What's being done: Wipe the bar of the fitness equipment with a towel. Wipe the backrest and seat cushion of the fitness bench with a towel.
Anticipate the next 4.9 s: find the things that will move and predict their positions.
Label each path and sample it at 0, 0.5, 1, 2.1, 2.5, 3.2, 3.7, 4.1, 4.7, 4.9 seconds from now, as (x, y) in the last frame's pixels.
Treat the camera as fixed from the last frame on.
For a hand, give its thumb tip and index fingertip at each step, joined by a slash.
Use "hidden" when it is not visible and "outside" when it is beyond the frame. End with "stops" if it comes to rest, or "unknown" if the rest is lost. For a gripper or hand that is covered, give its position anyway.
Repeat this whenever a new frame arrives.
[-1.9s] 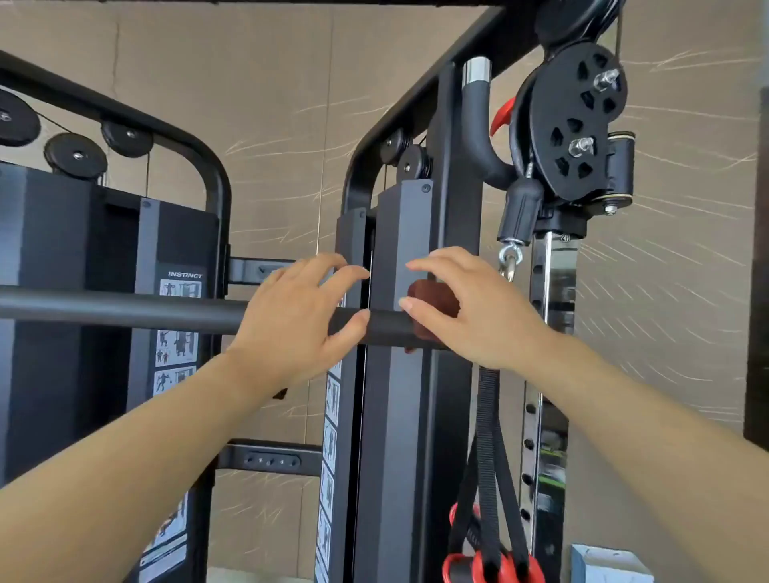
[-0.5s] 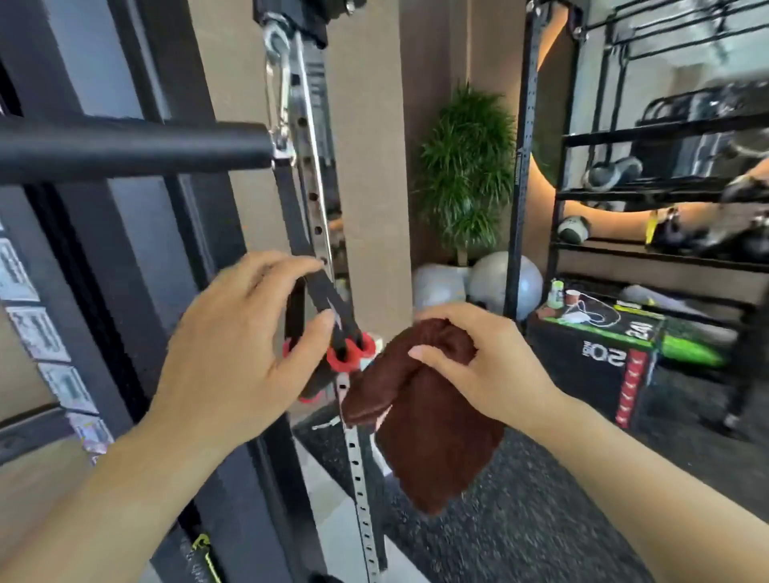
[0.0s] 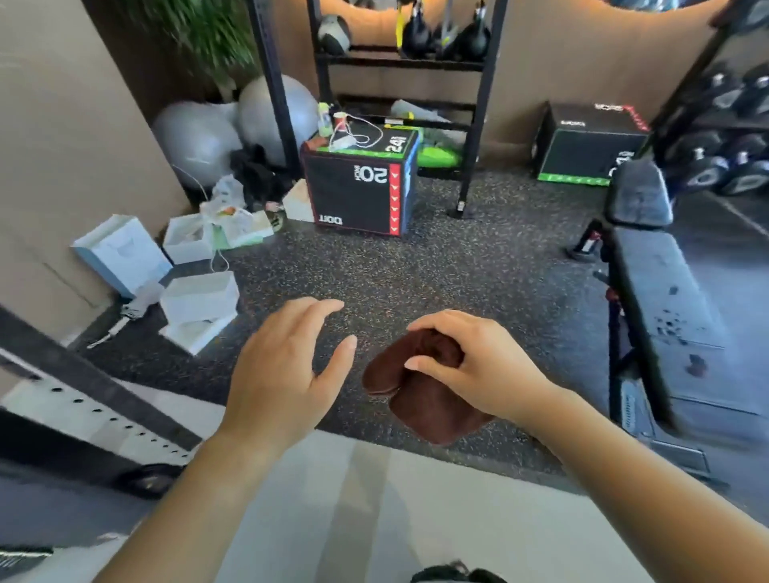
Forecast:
brown towel: (427, 391) (668, 399) (663, 319) outside (763, 304) (726, 401) (718, 406) (738, 416) (730, 418) (730, 411)
left hand: (351, 335)/(344, 302) (644, 333)/(624, 313) (650, 271)/(643, 264) outside outside (715, 383)/(732, 393) stops
right hand: (405, 363)/(406, 332) (653, 372)/(657, 351) (661, 312)/(668, 301) outside outside (698, 378)/(716, 393) (696, 386)/(725, 404) (728, 402)/(749, 415) (734, 407)/(758, 422) (704, 384)/(737, 409)

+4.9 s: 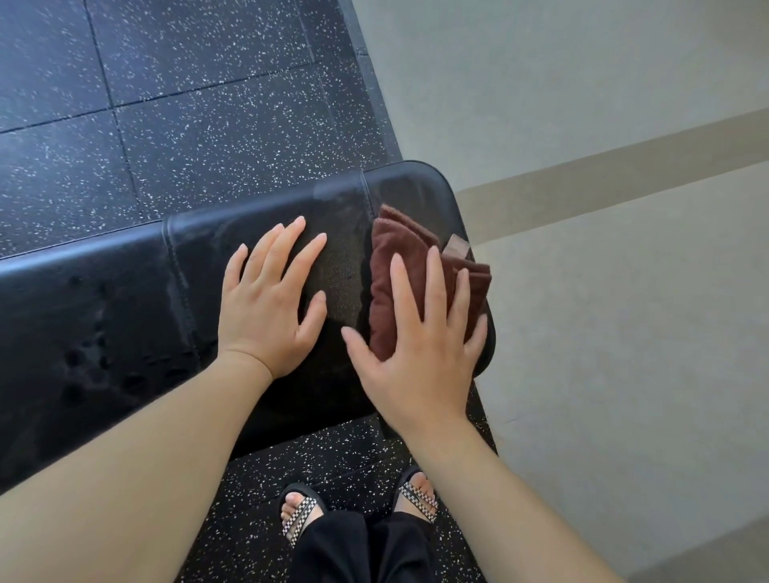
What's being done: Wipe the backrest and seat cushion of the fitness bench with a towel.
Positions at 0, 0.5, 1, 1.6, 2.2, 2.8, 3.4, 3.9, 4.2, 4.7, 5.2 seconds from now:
brown towel: (421, 279) (409, 193) (406, 213) (318, 209) (355, 189) (414, 197) (475, 283) (374, 263) (285, 199) (297, 172) (322, 159)
left hand: (319, 291)/(315, 235) (318, 293)/(316, 237) (309, 285)/(314, 234) (226, 241)/(236, 200) (224, 240)/(235, 200) (264, 244)/(279, 203) (335, 239)/(337, 187) (276, 255)/(289, 207) (154, 244)/(159, 223) stops
right hand: (352, 328)/(398, 260) (373, 200)/(385, 153) (381, 222)/(397, 186) (292, 234)/(302, 184) (335, 218)/(348, 168) (387, 223)/(408, 174) (459, 286)/(490, 254) (355, 287)/(376, 240) (266, 211)/(278, 165) (267, 163)/(284, 134) (306, 167)/(322, 132)

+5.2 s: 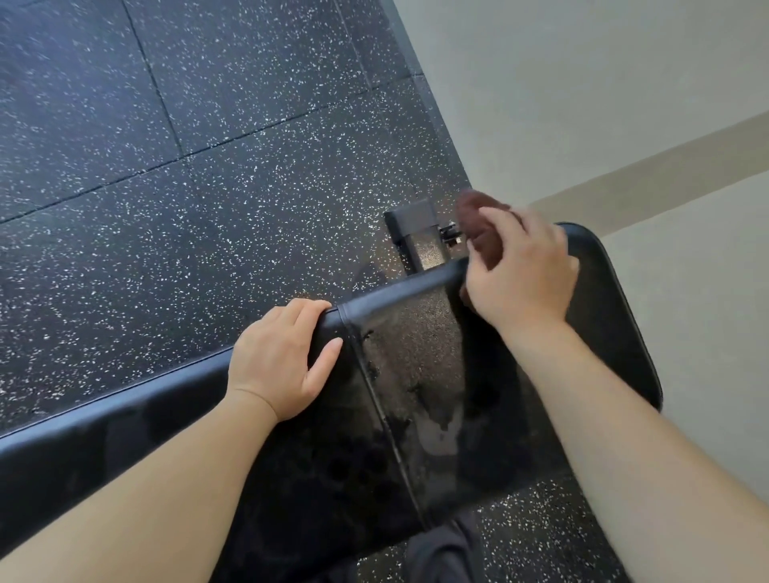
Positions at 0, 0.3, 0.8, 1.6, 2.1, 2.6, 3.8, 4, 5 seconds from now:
brown towel: (487, 237) (456, 258) (363, 302) (324, 326) (420, 362) (491, 417) (369, 528) (353, 499) (294, 400)
left hand: (336, 336)/(322, 311) (335, 336)/(321, 311) (259, 365)/(248, 341) (256, 363)/(250, 336) (303, 378)/(300, 329) (376, 389)/(356, 329) (274, 510)/(282, 452) (249, 515)/(254, 456) (211, 391)/(211, 349)
right hand: (472, 247)/(484, 210) (438, 275)/(448, 235) (340, 308)/(347, 271) (303, 348)/(306, 304) (416, 384)/(428, 335) (475, 438)/(493, 390) (353, 555)/(356, 508) (343, 514)/(343, 467) (287, 417)/(287, 367)

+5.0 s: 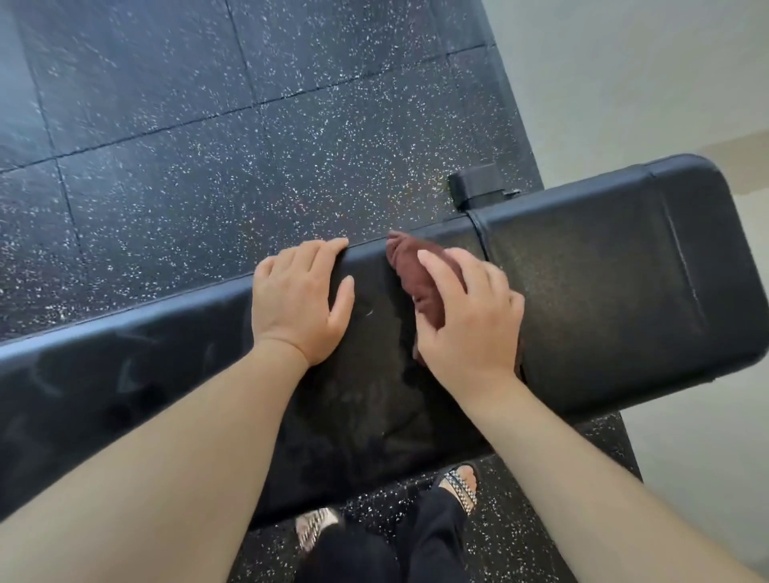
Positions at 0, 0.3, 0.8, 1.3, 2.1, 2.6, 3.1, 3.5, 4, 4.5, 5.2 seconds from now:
brown towel: (433, 288) (437, 242) (448, 211) (444, 223) (397, 230) (382, 235) (367, 239) (338, 267) (318, 315) (313, 357) (327, 435)
left hand: (346, 278)/(340, 244) (347, 277)/(339, 245) (345, 277)/(338, 245) (345, 278)/(338, 246) (282, 277)/(284, 265) (282, 277)/(284, 265) (284, 277)/(278, 257) (246, 307)/(238, 270) (245, 309)/(238, 271) (241, 312)/(235, 269) (235, 416)/(241, 362)
right hand: (425, 304)/(428, 257) (417, 270)/(429, 219) (430, 238)/(440, 186) (428, 244)/(432, 202) (369, 230)/(378, 209) (352, 219)/(361, 208) (327, 214)/(341, 206) (310, 270)/(321, 240) (292, 325)/(307, 302) (289, 366)/(297, 336) (300, 450)/(315, 421)

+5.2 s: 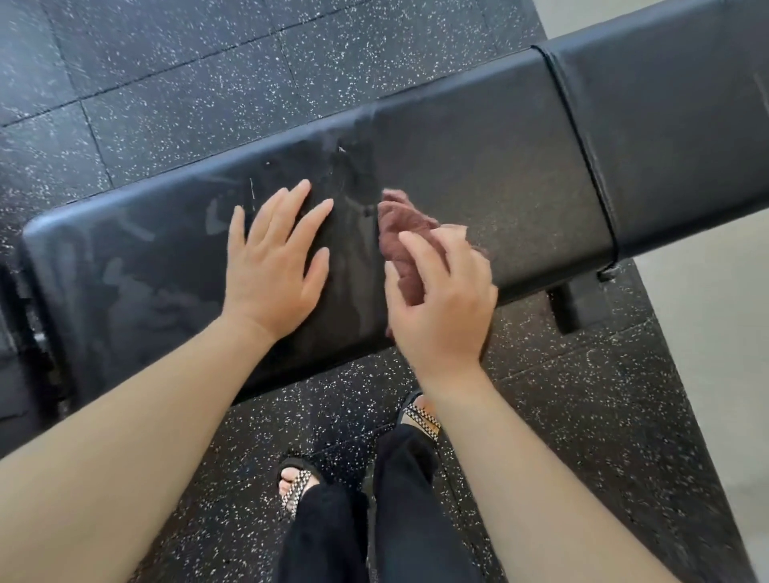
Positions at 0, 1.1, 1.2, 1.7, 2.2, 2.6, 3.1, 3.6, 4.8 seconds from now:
brown towel: (417, 252) (347, 161) (344, 122) (364, 85) (333, 95) (217, 143) (260, 125) (202, 143) (49, 217)
left hand: (322, 248)/(322, 201) (267, 226)/(252, 176) (252, 178)/(238, 139) (252, 158)/(252, 146) (249, 160)/(249, 152) (133, 199)/(137, 191) (119, 201)/(118, 197) (113, 203)/(116, 199) outside
right hand: (392, 268)/(404, 241) (319, 146)/(336, 120) (312, 108)/(327, 82) (336, 75)/(350, 58) (308, 95)/(318, 76) (186, 147)/(199, 130) (234, 119)/(248, 101) (180, 151)/(192, 126) (34, 238)/(34, 210)

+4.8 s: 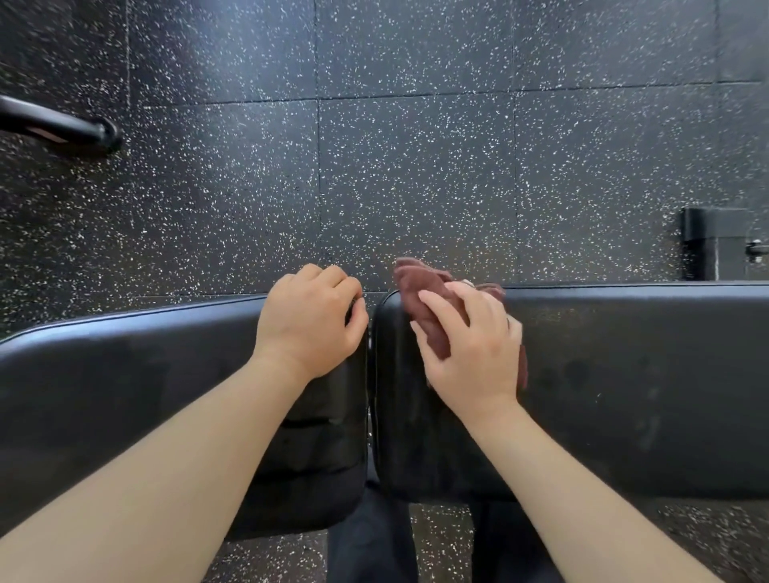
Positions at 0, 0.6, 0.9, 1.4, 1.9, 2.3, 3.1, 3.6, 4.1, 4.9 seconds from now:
brown towel: (441, 310) (420, 358) (444, 429) (515, 449) (551, 391) (558, 373) (630, 392) (499, 444) (409, 481) (384, 470)
left hand: (357, 298)/(345, 305) (359, 295)/(346, 293) (369, 387)/(365, 352) (387, 430)/(382, 392) (389, 429)/(380, 391) (391, 428)/(385, 392) (393, 432)/(388, 394) (395, 432)/(390, 395) (275, 474)/(280, 425) (253, 458)/(250, 404)
right hand: (422, 322)/(428, 298) (392, 367)/(399, 340) (423, 446)/(427, 417) (492, 462)/(498, 435) (525, 398)/(538, 369) (536, 372)/(552, 345) (614, 388)/(632, 362) (476, 457)/(481, 430) (384, 494)/(396, 465) (365, 462)/(380, 433)

